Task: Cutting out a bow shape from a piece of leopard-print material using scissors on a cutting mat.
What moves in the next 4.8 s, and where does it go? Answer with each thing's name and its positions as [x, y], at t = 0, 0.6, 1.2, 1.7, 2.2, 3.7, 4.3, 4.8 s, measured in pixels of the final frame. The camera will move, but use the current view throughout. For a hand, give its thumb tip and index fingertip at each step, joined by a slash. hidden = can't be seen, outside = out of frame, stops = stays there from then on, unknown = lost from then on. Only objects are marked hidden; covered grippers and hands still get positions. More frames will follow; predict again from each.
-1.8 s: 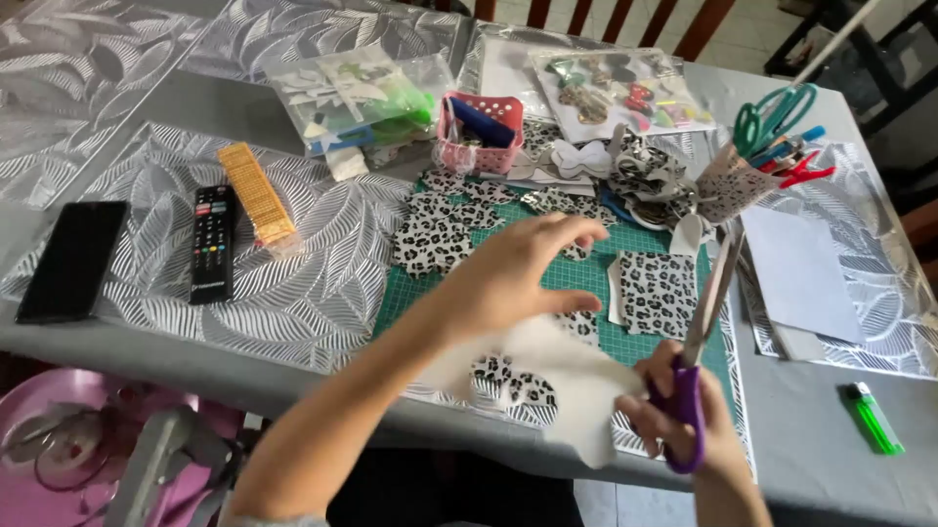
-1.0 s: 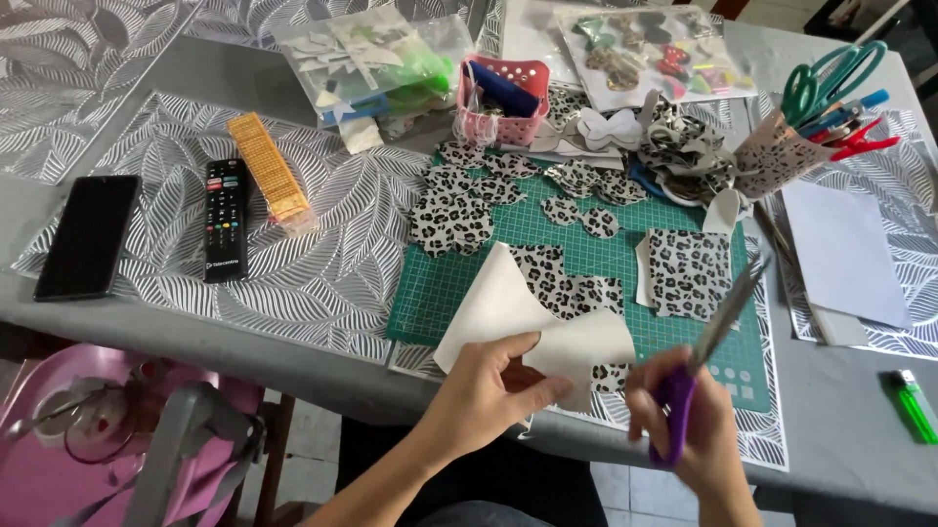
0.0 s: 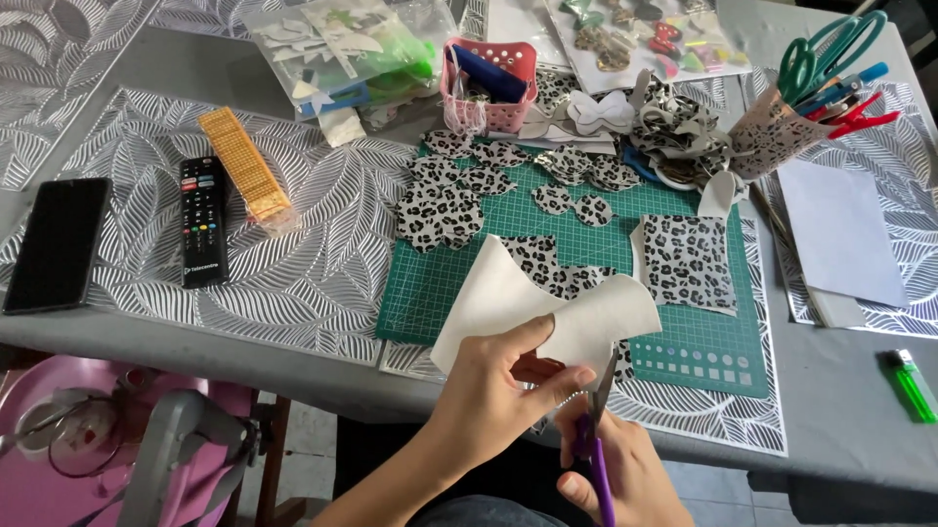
purple-handled scissors: [592, 422] [598, 419] [600, 418] [598, 426] [599, 422] [591, 430] [568, 426] [573, 431]
leopard-print sheet with white backing: [535, 315] [540, 308] [539, 302] [538, 307] [536, 307] [527, 312] [516, 312] [516, 310]
left hand: [593, 381]/[553, 371] [594, 387]/[557, 374] [594, 368]/[543, 365] [594, 379]/[541, 387] [588, 380]/[530, 389] [570, 382]/[503, 388] [553, 388]/[508, 385] [554, 396]/[497, 387]
right hand: [564, 483]/[564, 446] [566, 479]/[575, 459] [572, 480]/[567, 462] [571, 473]/[552, 466] [569, 475]/[568, 468] [568, 493]/[577, 487] [552, 480]/[552, 476] [557, 484]/[565, 489]

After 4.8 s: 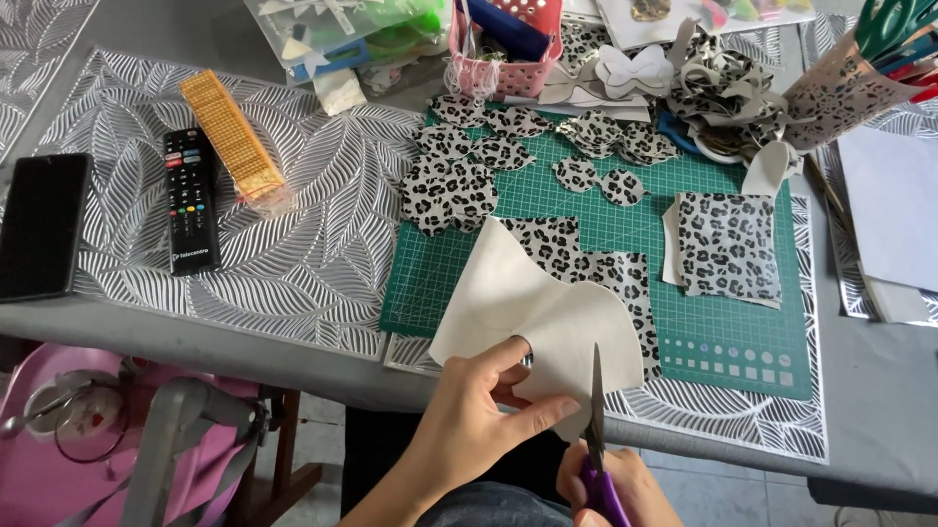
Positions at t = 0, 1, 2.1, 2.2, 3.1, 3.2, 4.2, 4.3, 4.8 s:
purple-handled scissors: [595, 445] [599, 457] [602, 456] [603, 459] [613, 464] [613, 465] [603, 460] stops
leopard-print sheet with white backing: [533, 310] [539, 315] [541, 316] [541, 316] [550, 323] [549, 323] [545, 315] stops
left hand: [575, 409]/[511, 398] [574, 428]/[548, 394] [576, 435]/[551, 392] [574, 437]/[550, 396] [574, 453]/[536, 419] [573, 454]/[538, 419] [582, 424]/[567, 383] [581, 425]/[563, 392] [579, 431]/[561, 406]
right hand: [578, 512]/[584, 504] [581, 519]/[587, 503] outside/[607, 518] [578, 522]/[609, 515] outside/[643, 523] [609, 526]/[647, 524] [570, 521]/[586, 515] [566, 521]/[583, 516] [560, 517]/[572, 513]

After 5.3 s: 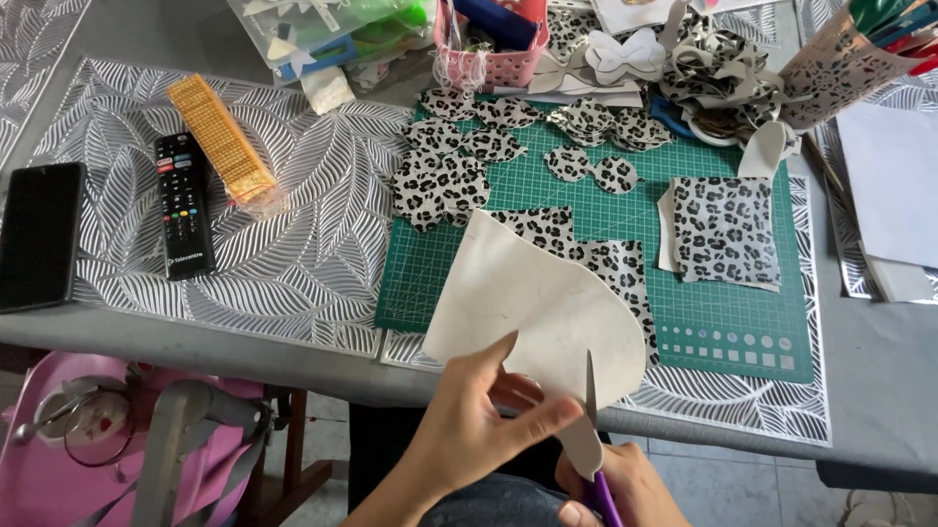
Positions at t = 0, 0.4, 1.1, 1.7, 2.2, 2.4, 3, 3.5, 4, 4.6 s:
purple-handled scissors: [596, 448] [603, 440] [608, 442] [610, 431] [612, 432] [615, 437] [609, 440] [606, 447] [604, 450] [590, 450]
left hand: [576, 412]/[551, 368] [583, 394]/[518, 401] [587, 397]/[554, 388] [581, 393]/[531, 400] [586, 401]/[514, 409] [589, 406]/[515, 408] [585, 417]/[520, 398] [576, 430]/[530, 394] [573, 424]/[526, 396] [561, 419]/[522, 375]
right hand: [558, 503]/[581, 504] [564, 503]/[574, 490] [580, 503]/[566, 485] [576, 504]/[581, 498] [587, 503]/[592, 495] [590, 506]/[603, 502] [600, 505]/[597, 503] [596, 516]/[592, 503] [581, 512]/[598, 502] [572, 520]/[584, 509]

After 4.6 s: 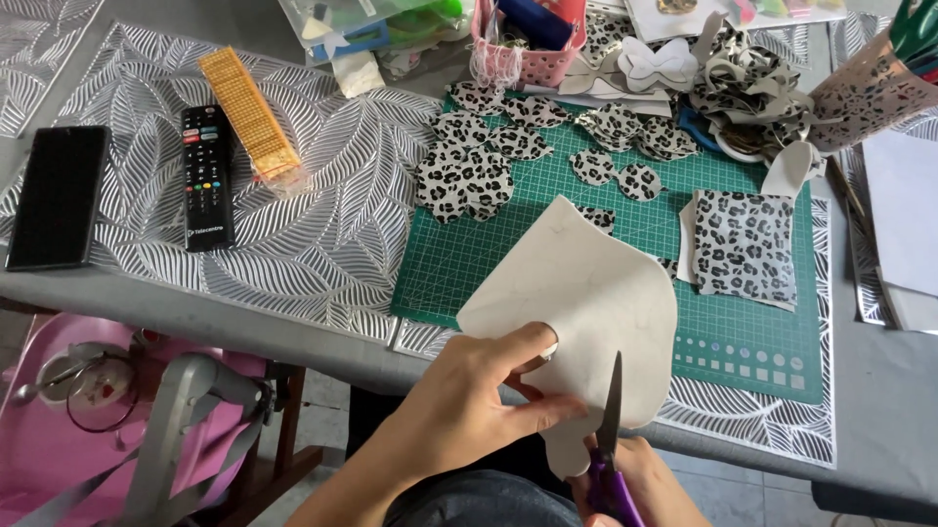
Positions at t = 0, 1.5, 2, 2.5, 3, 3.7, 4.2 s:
purple-handled scissors: [605, 451] [612, 443] [616, 447] [623, 452] [630, 451] [603, 451] [605, 448]
left hand: [582, 417]/[546, 370] [577, 414]/[575, 351] [577, 418]/[577, 354] [579, 421]/[564, 369] [577, 393]/[585, 350] [600, 418]/[548, 381] [594, 424]/[552, 378]
right hand: [588, 518]/[593, 509] [611, 512]/[628, 497] [612, 513]/[636, 502] [605, 513]/[642, 502] [607, 509]/[648, 505] [576, 510]/[578, 495] [569, 509]/[581, 501]

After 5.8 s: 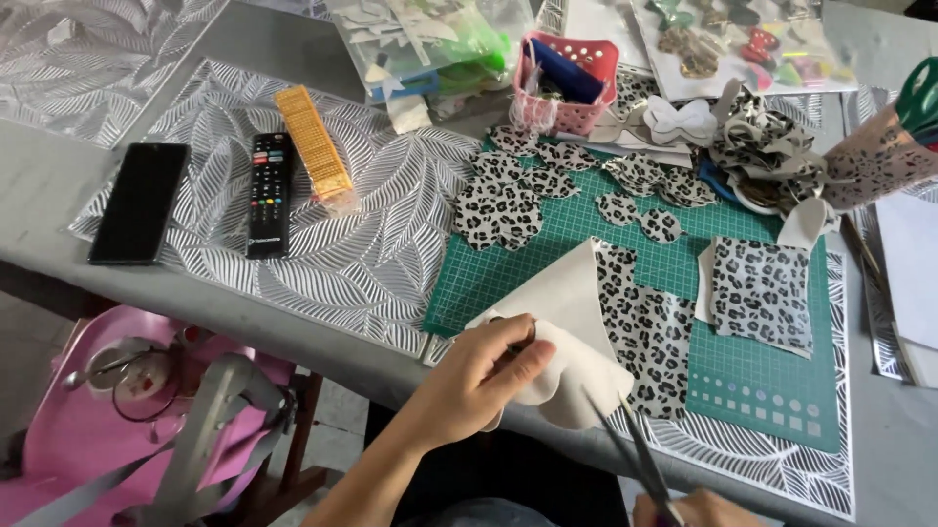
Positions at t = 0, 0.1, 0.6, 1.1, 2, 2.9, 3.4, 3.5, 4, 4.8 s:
purple-handled scissors: hidden [633, 469] [597, 422] [597, 416] [601, 414] [589, 414] [586, 408] [583, 408] [649, 335] [699, 365]
leopard-print sheet with white backing: [560, 325] [558, 323] [559, 320] [549, 315] [549, 313] [546, 314] [546, 318] [545, 318] [541, 302] [541, 302]
bow-shaped cutout with white backing: hidden hidden hidden hidden hidden hidden hidden hidden [554, 381] [601, 337]
left hand: [548, 352]/[526, 375] [554, 358]/[534, 382] [552, 359]/[558, 369] [551, 358]/[547, 372] [558, 363]/[551, 375] [556, 369]/[533, 389] [559, 381]/[547, 393] [560, 380]/[545, 393] [571, 379]/[552, 385] [592, 368]/[601, 349]

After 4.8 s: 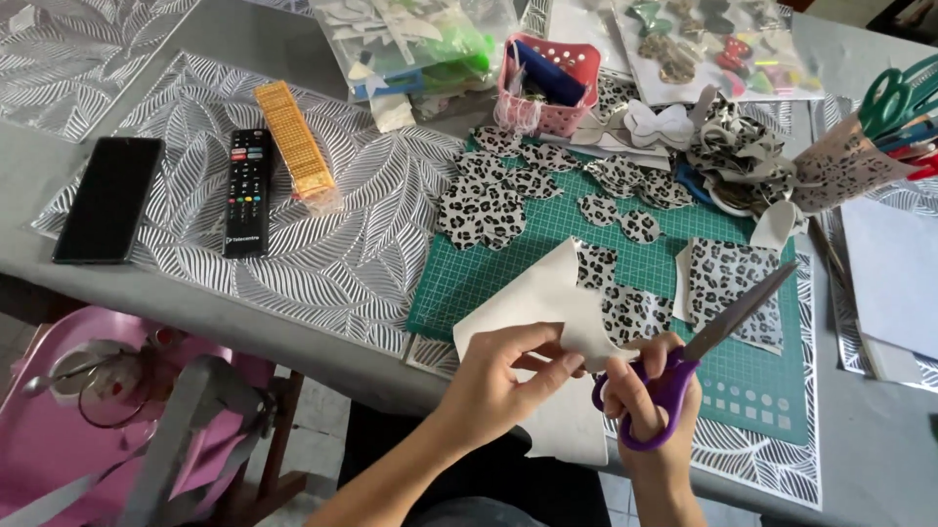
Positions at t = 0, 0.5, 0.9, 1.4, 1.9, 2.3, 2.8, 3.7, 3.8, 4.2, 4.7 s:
purple-handled scissors: [683, 360] [649, 423] [614, 428] [619, 444] [614, 434] [609, 435] [612, 439] [611, 437] [612, 434] [614, 435] [623, 436]
bow-shaped cutout with white backing: [589, 334] [582, 318] [588, 320] [601, 304] [611, 322] [607, 323] [606, 324] [608, 323] [608, 323] [609, 324] [602, 340]
left hand: [581, 364]/[590, 345] [587, 357]/[580, 337] [597, 361]/[551, 375] [590, 348]/[566, 338] [604, 373]/[557, 385] [600, 375]/[553, 387] [600, 376]/[565, 393] [606, 383]/[558, 395] [605, 385]/[564, 395] [608, 386]/[574, 398] [621, 393]/[606, 399]
right hand: [616, 363]/[652, 374] [624, 466]/[607, 444] [592, 487]/[582, 457] [599, 509]/[593, 478] [587, 492]/[581, 465] [589, 496]/[573, 460] [607, 503]/[580, 472] [585, 491]/[586, 473] [585, 490]/[586, 475] [584, 496]/[587, 482] [597, 494]/[586, 473]

